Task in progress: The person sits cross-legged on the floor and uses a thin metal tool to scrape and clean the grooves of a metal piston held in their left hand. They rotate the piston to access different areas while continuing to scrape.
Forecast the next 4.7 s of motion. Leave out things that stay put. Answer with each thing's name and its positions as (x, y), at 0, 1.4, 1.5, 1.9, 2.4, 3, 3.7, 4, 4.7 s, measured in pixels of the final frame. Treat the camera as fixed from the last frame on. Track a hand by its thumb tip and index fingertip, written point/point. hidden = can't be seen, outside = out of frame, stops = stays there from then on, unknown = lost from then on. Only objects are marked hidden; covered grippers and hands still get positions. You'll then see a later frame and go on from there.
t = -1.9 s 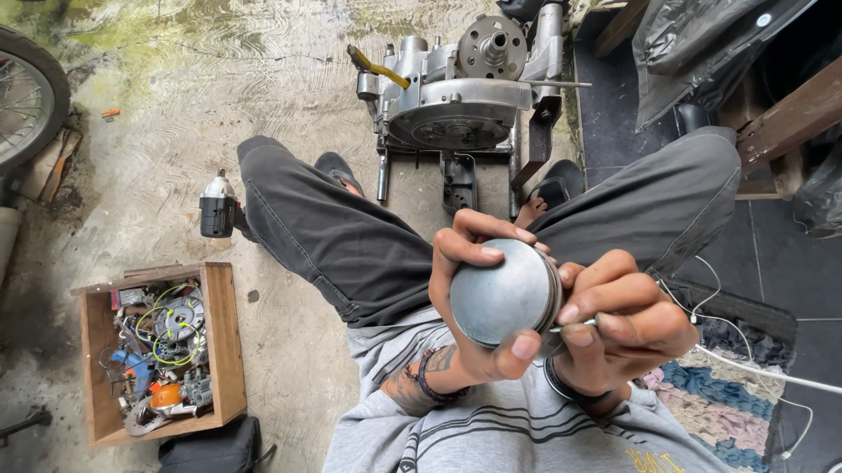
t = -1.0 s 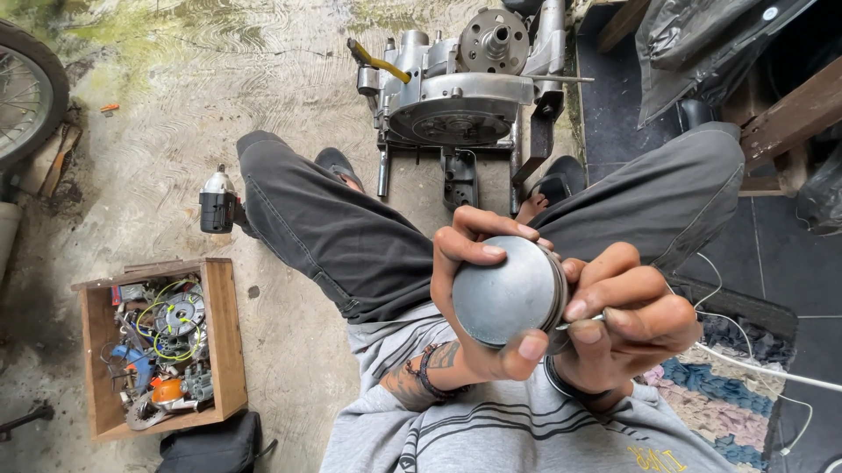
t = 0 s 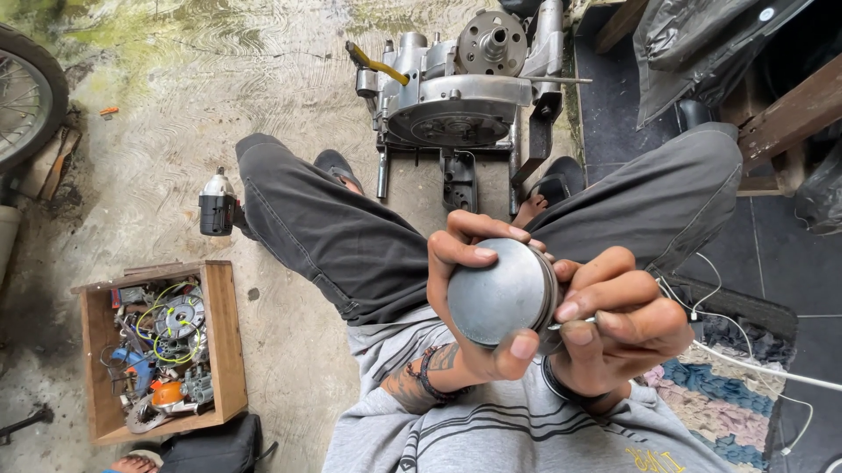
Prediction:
metal piston: (501, 294) (526, 307) (532, 318) (524, 330) (514, 313) (515, 310) (516, 290) (518, 298) (508, 283)
thin metal nail: (574, 323) (681, 321) (701, 329) (616, 369) (586, 341) (600, 335) (587, 321) (596, 342) (585, 327)
left hand: (529, 334)/(486, 260) (499, 330)/(518, 251) (502, 340)/(526, 257) (513, 371)/(525, 281) (518, 362)/(513, 269) (524, 356)/(514, 267) (532, 332)/(511, 252) (534, 345)/(515, 256) (532, 319)/(503, 246)
right hand: (577, 329)/(604, 328) (701, 329)/(709, 316) (720, 336)/(728, 320) (622, 372)/(655, 363) (591, 347)/(619, 343) (593, 338)/(638, 339) (589, 324)/(622, 324) (592, 347)/(634, 339) (588, 333)/(618, 335)

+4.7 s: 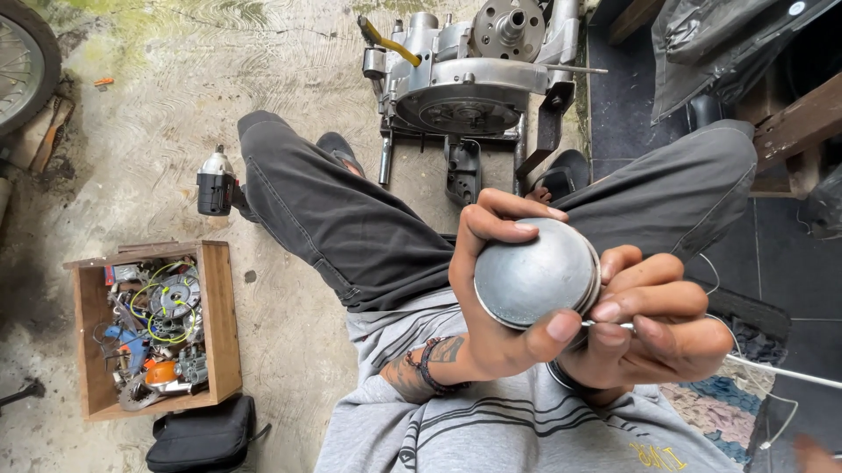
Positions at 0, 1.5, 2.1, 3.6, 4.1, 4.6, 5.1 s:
metal piston: (537, 276) (527, 270) (547, 283) (557, 285) (554, 290) stops
thin metal nail: (609, 325) (594, 315) (619, 334) (646, 322) (630, 324) (621, 322) (616, 338)
left hand: (565, 315)/(530, 237) (562, 305)/(515, 235) (575, 334)/(539, 241) (556, 307)/(555, 214) (553, 327)/(551, 224) (572, 329)/(548, 240) (574, 333)/(549, 251)
right hand: (614, 331)/(644, 334) (586, 316)/(620, 321) (620, 336)/(665, 339) (668, 326)/(683, 314) (627, 329)/(672, 325) (626, 321)/(657, 325) (623, 336)/(646, 338)

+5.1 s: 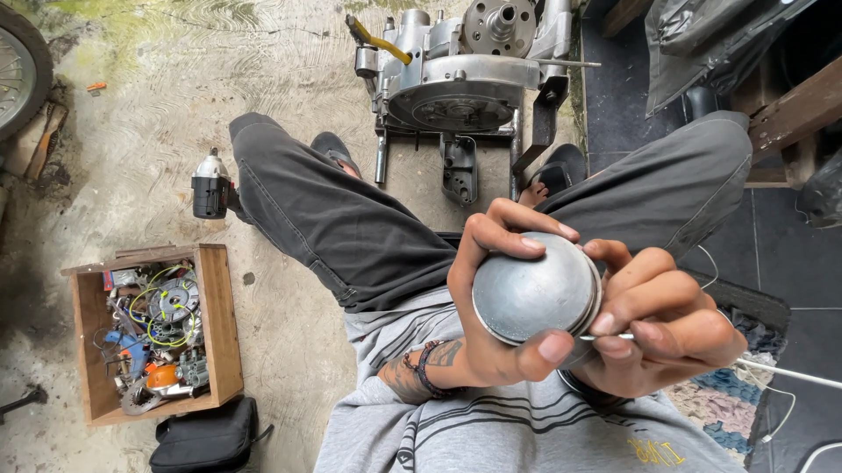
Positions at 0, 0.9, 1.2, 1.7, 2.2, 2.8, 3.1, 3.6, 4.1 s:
metal piston: (537, 292) (529, 279) (532, 292) (532, 303) (531, 283) (495, 222) (494, 239) (512, 261) (520, 273)
thin metal nail: (608, 338) (612, 293) (629, 321) (615, 323) (637, 291) (555, 248) (591, 263) (657, 270) (638, 291)
left hand: (562, 336)/(538, 252) (540, 308)/(529, 233) (511, 324)/(522, 226) (523, 348)/(529, 245) (483, 297)/(524, 215) (542, 275)/(488, 175) (525, 290)/(478, 192) (480, 283)/(497, 191) (481, 277)/(515, 205)
right hand: (615, 336)/(638, 337) (617, 289)/(644, 308) (633, 327)/(702, 298) (618, 330)/(658, 316) (643, 286)/(680, 294) (541, 240)/(566, 253) (587, 265)/(622, 271) (673, 278)/(689, 265) (637, 290)/(677, 283)

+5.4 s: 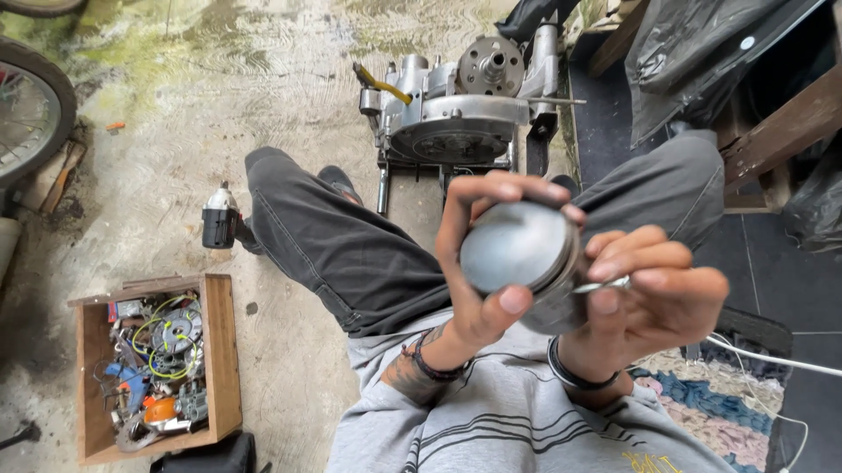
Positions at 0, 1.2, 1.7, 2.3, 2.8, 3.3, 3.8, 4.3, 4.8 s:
metal piston: (522, 261) (538, 272) (532, 278) (535, 284) (540, 288) (540, 289) (554, 298) (549, 300) (537, 305)
thin metal nail: (603, 285) (610, 318) (626, 310) (628, 316) (633, 320) (632, 328) (652, 325) (646, 320) (629, 338)
left hand: (519, 295)/(516, 202) (557, 345)/(532, 225) (530, 340)/(521, 228) (545, 350)/(525, 239) (553, 354)/(527, 246) (557, 355)/(522, 247) (578, 373)/(539, 258) (569, 364)/(530, 262) (564, 366)/(515, 269)
right hand: (608, 290)/(644, 279) (625, 326)/(652, 320) (652, 322)/(665, 321) (640, 321)/(664, 322) (638, 325)/(670, 323) (638, 335)/(675, 330) (661, 322)/(687, 323) (662, 325)/(684, 322) (641, 352)/(671, 345)

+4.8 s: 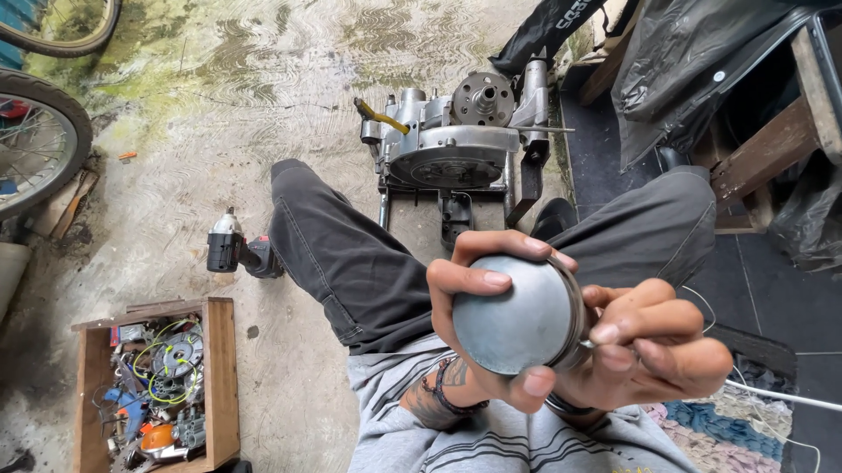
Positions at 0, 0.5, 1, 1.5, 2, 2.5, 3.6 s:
metal piston: (518, 314) (523, 333) (508, 314) (514, 309) (505, 315) (508, 323) (507, 314)
thin metal nail: (606, 346) (614, 347) (595, 351) (606, 330) (589, 357) (590, 361) (602, 327)
left hand: (542, 368)/(499, 282) (551, 394)/(504, 304) (527, 369)/(492, 281) (539, 361)/(497, 276) (527, 368)/(486, 281) (531, 383)/(490, 292) (527, 374)/(501, 281)
right hand: (616, 358)/(645, 352) (556, 396)/(652, 366) (585, 359)/(633, 357) (609, 325)/(639, 336) (594, 363)/(630, 362) (596, 365)/(639, 366) (594, 324)/(639, 340)

